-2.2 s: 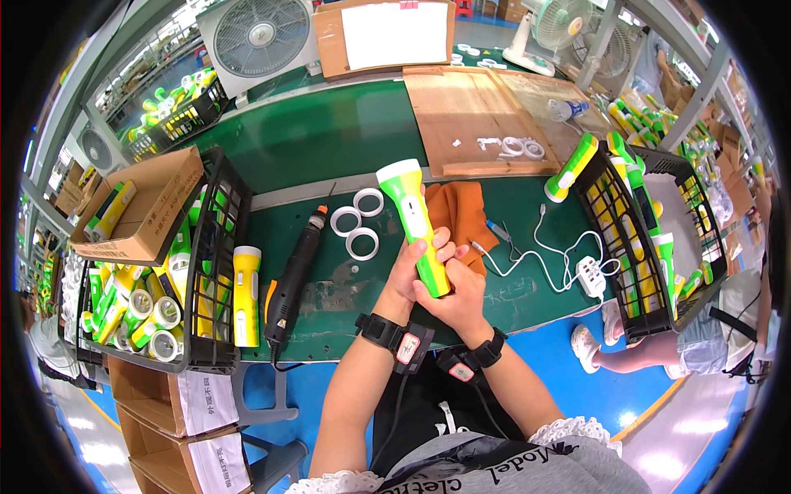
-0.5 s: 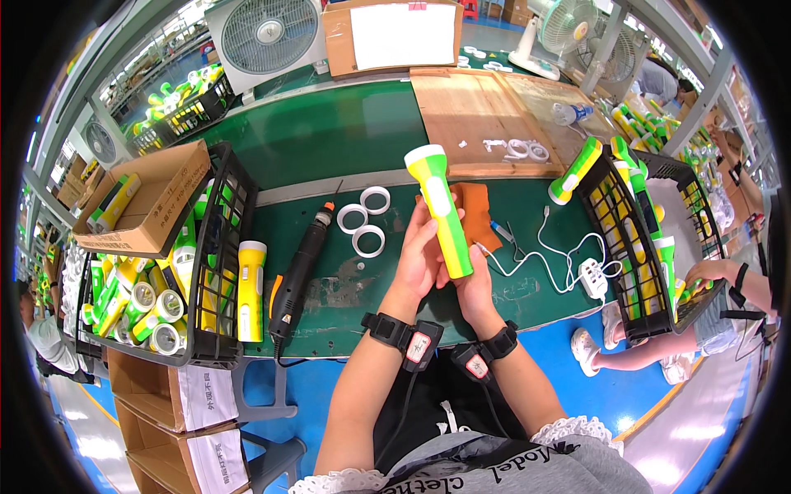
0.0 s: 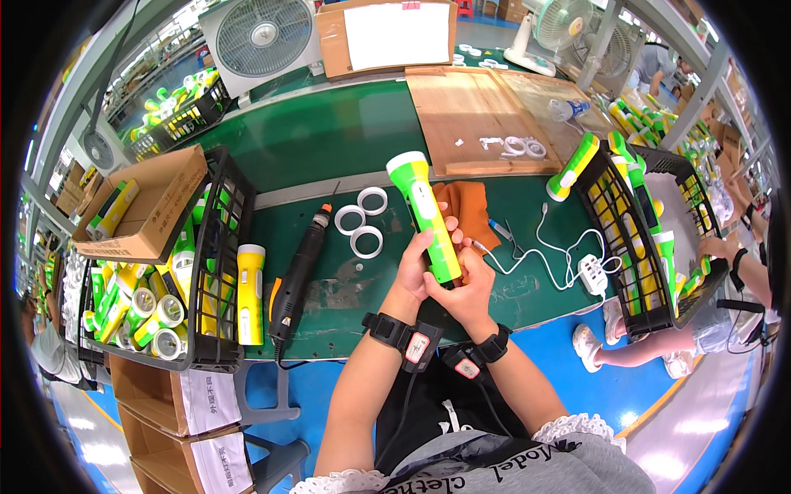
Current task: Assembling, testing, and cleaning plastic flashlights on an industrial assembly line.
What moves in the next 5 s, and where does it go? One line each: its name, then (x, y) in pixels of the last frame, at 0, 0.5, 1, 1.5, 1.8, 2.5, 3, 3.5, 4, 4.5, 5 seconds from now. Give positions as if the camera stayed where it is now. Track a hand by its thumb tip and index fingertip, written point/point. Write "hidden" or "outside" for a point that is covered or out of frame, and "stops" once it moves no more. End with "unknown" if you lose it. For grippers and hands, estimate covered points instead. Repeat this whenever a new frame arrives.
left hand: (433, 231)/(443, 204) (438, 238)/(432, 212) (419, 233)/(436, 214) (418, 235)/(434, 216) (415, 235)/(436, 215) (409, 242)/(437, 217) (408, 235)/(434, 213) (405, 232)/(434, 212) (399, 212)/(430, 204) (456, 227)/(442, 192) (452, 227)/(445, 195)
right hand: (426, 274)/(459, 274) (423, 274)/(444, 263) (420, 275)/(448, 273) (421, 277)/(441, 268) (423, 276)/(445, 270) (423, 279)/(442, 271) (422, 279)/(447, 275) (422, 279)/(449, 277) (424, 277)/(450, 274) (457, 244)/(455, 229) (456, 246)/(452, 237)

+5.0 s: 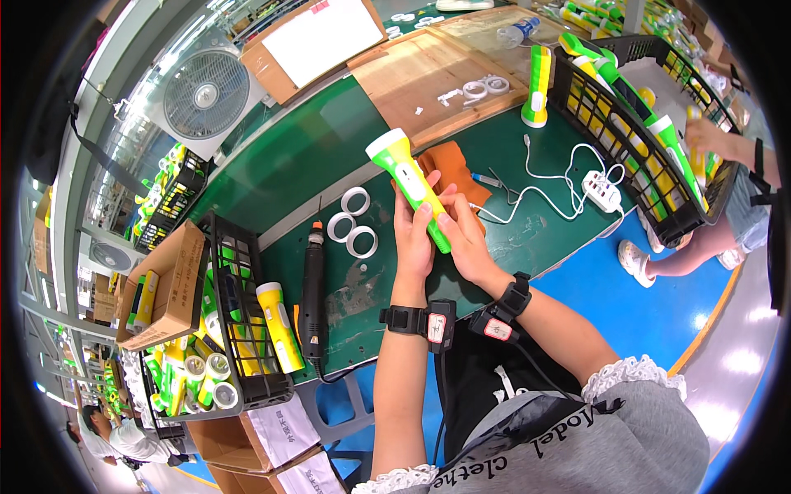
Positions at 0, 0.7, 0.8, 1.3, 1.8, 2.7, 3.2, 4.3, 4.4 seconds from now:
green and yellow flashlight: (412, 188) (412, 191) (412, 191) (484, 388) (435, 367) (398, 176) (394, 184) stops
green and yellow flashlight: (538, 86) (538, 86) (538, 86) hidden hidden (524, 99) (438, 205) stops
left hand: (426, 199)/(414, 170) (392, 196)/(411, 171) (393, 196)/(414, 171) (482, 411)/(478, 364) (445, 385)/(443, 357) (376, 175)/(411, 163) (381, 187)/(398, 172) stops
right hand: (441, 215)/(436, 207) (442, 211)/(431, 208) (441, 211)/(432, 207) (461, 197)/(452, 209) (443, 206)/(440, 219) (503, 110)/(516, 99) (447, 221)/(439, 179) (446, 229)/(440, 183) (446, 230)/(440, 183)

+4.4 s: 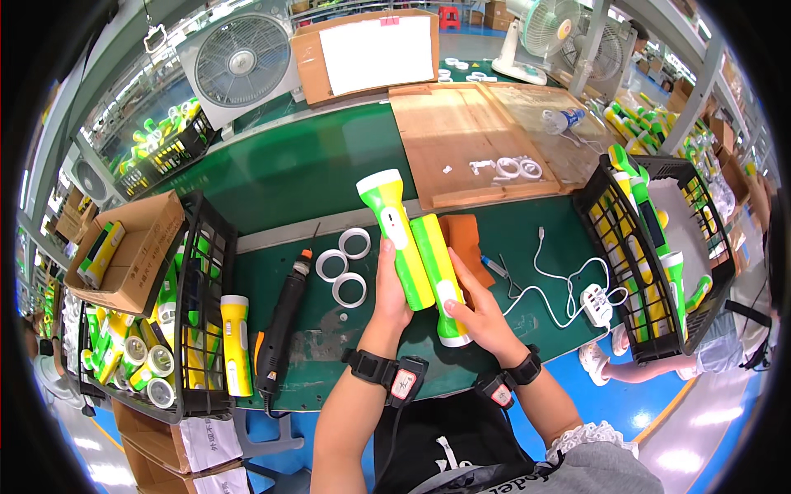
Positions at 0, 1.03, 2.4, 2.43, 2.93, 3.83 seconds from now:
green and yellow flashlight: (398, 238) (400, 235) (401, 238) (401, 238) (401, 235) (431, 299)
green and yellow flashlight: (440, 279) (440, 277) (440, 280) (440, 280) (442, 278) (582, 196)
left hand: (387, 241)/(405, 224) (387, 236)/(408, 222) (388, 239)/(407, 224) (388, 239)/(407, 224) (385, 233)/(419, 221) (449, 354)/(415, 281)
right hand: (445, 304)/(450, 253) (445, 301)/(450, 248) (446, 304)/(452, 251) (446, 304)/(452, 251) (450, 299)/(455, 248) (564, 216)/(583, 195)

